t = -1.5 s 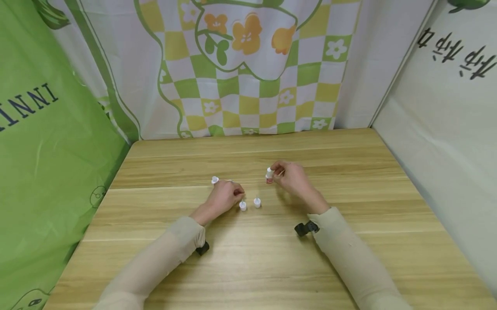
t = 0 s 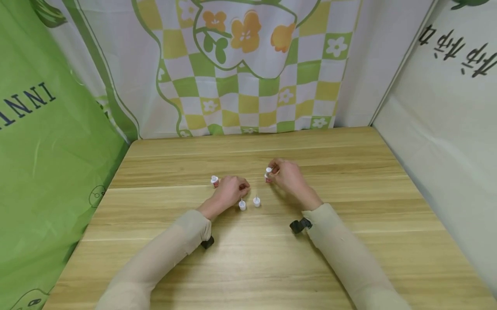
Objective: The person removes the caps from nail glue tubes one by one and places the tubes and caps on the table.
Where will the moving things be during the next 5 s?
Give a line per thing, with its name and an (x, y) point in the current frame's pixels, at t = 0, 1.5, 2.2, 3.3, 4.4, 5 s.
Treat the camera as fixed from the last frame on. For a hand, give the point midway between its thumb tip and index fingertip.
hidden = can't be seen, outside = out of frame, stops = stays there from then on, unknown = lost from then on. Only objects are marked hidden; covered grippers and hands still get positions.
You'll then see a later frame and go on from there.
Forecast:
small nail glue bottle with pink label: (268, 178) (259, 183) (255, 185) stops
white glue cap with brush: (269, 171) (259, 175) (256, 177) (252, 177) stops
right hand: (272, 171) (263, 176) (259, 178) (256, 179) stops

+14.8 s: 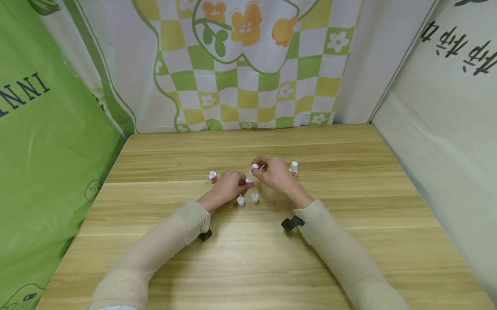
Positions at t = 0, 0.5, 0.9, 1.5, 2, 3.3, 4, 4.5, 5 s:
small nail glue bottle with pink label: (249, 182) (248, 182) (245, 183) (244, 184) (243, 185) (239, 188) (236, 189) stops
white glue cap with brush: (255, 166) (258, 164) (259, 170) (263, 173) (262, 176) (266, 195) (267, 199) stops
left hand: (252, 187) (250, 187) (246, 188) (246, 190) (245, 190) (241, 193) (238, 194) (236, 193) (231, 192)
right hand: (256, 167) (260, 165) (263, 170) (263, 172) (264, 176) (270, 195) (272, 197) (275, 184) (278, 178)

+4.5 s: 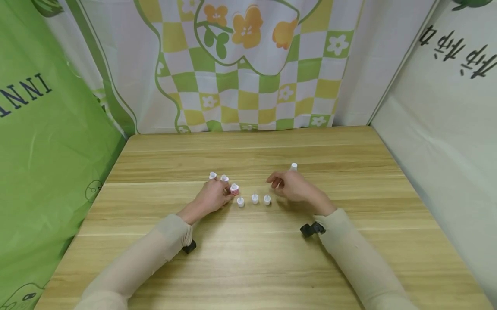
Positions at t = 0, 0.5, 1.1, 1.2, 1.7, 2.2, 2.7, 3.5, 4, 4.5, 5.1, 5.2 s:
small nail glue bottle with pink label: (294, 167) (294, 167) (294, 167) (294, 167) (294, 167) (293, 171) (293, 171) (286, 171) (278, 170) (273, 172) (265, 171) (264, 171)
left hand: (236, 194) (231, 193) (229, 186) (229, 184) (228, 177) (234, 171) (240, 169) (249, 168) (254, 171) (255, 172) stops
right hand: (275, 185) (278, 179) (285, 171) (287, 169) (295, 165) (299, 162) (296, 166) (289, 166) (281, 166) (274, 167) (267, 168) (266, 168)

